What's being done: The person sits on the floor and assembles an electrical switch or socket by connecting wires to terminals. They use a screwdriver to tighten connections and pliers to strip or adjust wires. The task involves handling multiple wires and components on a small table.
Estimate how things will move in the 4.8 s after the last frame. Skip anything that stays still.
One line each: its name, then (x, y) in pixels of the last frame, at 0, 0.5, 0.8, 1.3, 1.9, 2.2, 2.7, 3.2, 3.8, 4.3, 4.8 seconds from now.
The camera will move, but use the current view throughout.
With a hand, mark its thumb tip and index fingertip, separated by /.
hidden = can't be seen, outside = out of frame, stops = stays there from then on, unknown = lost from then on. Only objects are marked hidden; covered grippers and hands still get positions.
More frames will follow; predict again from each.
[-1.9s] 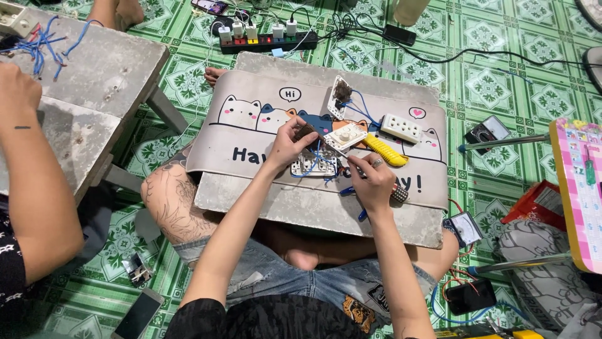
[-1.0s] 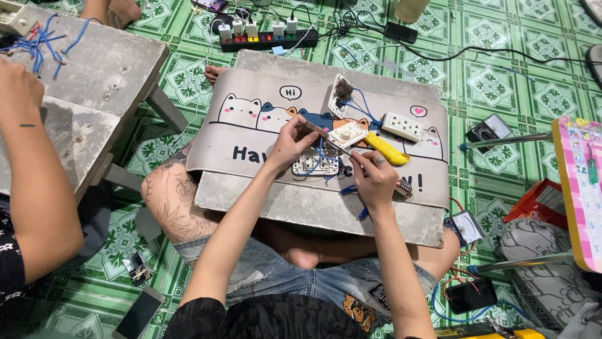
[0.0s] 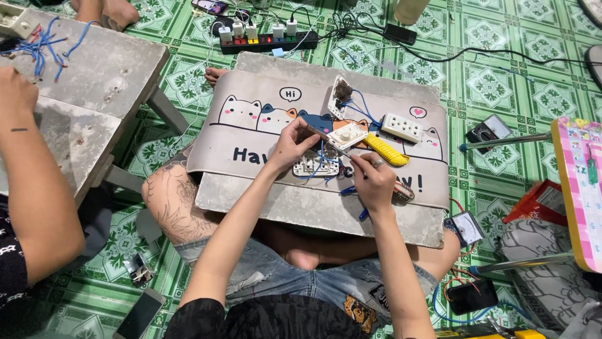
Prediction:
right hand: (353, 159)/(352, 157) (353, 159)/(351, 156) (352, 160)/(352, 155) (354, 160)/(350, 157) (345, 159)/(347, 161) (326, 142)/(327, 142) (329, 145)/(331, 147) (331, 146)/(332, 149) stops

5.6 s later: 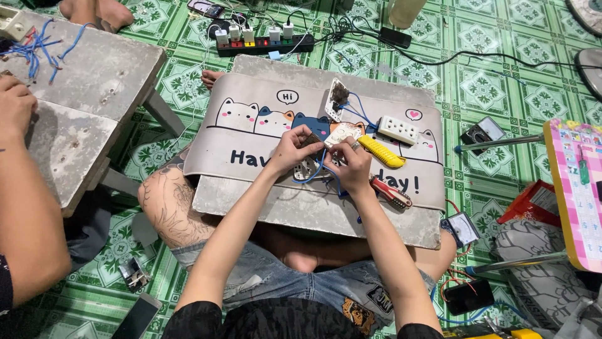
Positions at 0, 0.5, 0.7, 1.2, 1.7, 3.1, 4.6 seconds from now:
screwdriver with red patterned handle: (365, 177) (365, 177) (365, 178) (366, 178) (366, 179) (369, 174) (377, 151)
brown electrical module with blue wires: (310, 139) (310, 140) (310, 138) (310, 138) (310, 139) (302, 123) (303, 127)
left hand: (324, 145)/(316, 141) (325, 145)/(317, 141) (325, 144)/(318, 141) (322, 143)/(315, 139) (323, 144)/(316, 141) (305, 123)/(304, 119) (310, 128)/(306, 116)
right hand: (331, 150)/(332, 153) (331, 149)/(332, 152) (332, 149)/(332, 153) (330, 150)/(331, 152) (332, 152)/(333, 153) (338, 155)/(343, 157) (372, 153)/(370, 148)

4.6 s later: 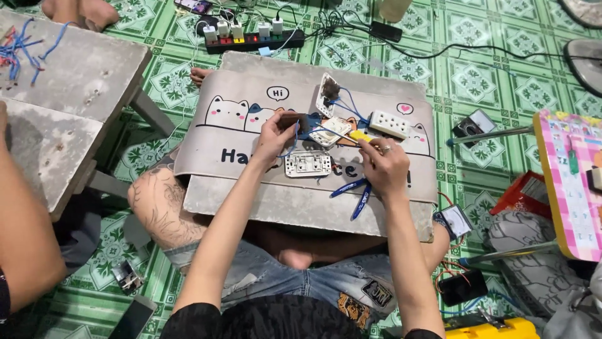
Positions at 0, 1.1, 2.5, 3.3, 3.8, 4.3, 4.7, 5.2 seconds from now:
screwdriver with red patterned handle: (367, 145) (362, 148) (356, 158) stops
left hand: (299, 123)/(295, 111) (302, 126)/(300, 113) (302, 127)/(299, 110) (303, 131)/(300, 116) (302, 130)/(301, 120) (310, 135)/(306, 119) (310, 130)/(306, 115) (306, 126)/(303, 108)
right hand: (362, 147)/(360, 142) (352, 157)/(351, 152) (353, 159)/(350, 152) (360, 156)/(353, 150) (362, 154)/(354, 149) (356, 159)/(349, 155) (351, 156)/(350, 157) (353, 155)/(352, 154)

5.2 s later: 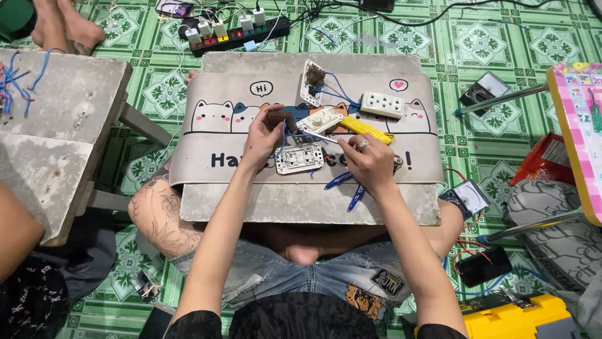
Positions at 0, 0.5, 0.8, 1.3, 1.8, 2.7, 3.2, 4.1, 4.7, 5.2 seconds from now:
left hand: (289, 121)/(284, 103) (288, 125)/(283, 106) (289, 127)/(285, 108) (291, 128)/(286, 109) (292, 131)/(289, 109) (294, 134)/(291, 112) (296, 130)/(291, 114) (297, 130)/(293, 115) (299, 131)/(295, 115) (290, 131)/(288, 118)

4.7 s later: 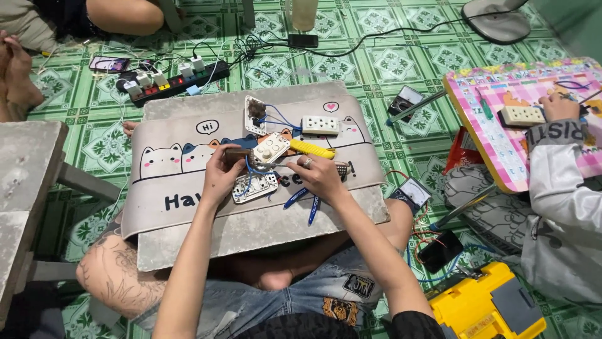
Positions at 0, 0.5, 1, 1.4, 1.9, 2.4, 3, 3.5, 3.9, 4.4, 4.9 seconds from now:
screwdriver with red patterned handle: (301, 167) (297, 168) (298, 170) (301, 171) (309, 165) (330, 154) (334, 141) (310, 128) (315, 116) (313, 114) (310, 125)
left hand: (247, 158)/(241, 144) (239, 160)/(235, 148) (243, 160)/(238, 149) (243, 161)/(238, 149) (245, 156)/(238, 140) (233, 156)/(233, 140) (295, 134)/(296, 126) (269, 125)/(270, 119) (266, 119)/(267, 117) (262, 119)/(264, 115) (260, 127)/(261, 126)
right hand: (294, 166)/(289, 165) (301, 167)/(288, 164) (293, 172)/(288, 165) (293, 172)/(287, 165) (300, 167)/(287, 162) (318, 156)/(312, 152) (330, 145)/(322, 136) (312, 133)/(307, 130) (310, 119)/(309, 121) (308, 114)/(308, 119) (301, 124)/(305, 126)

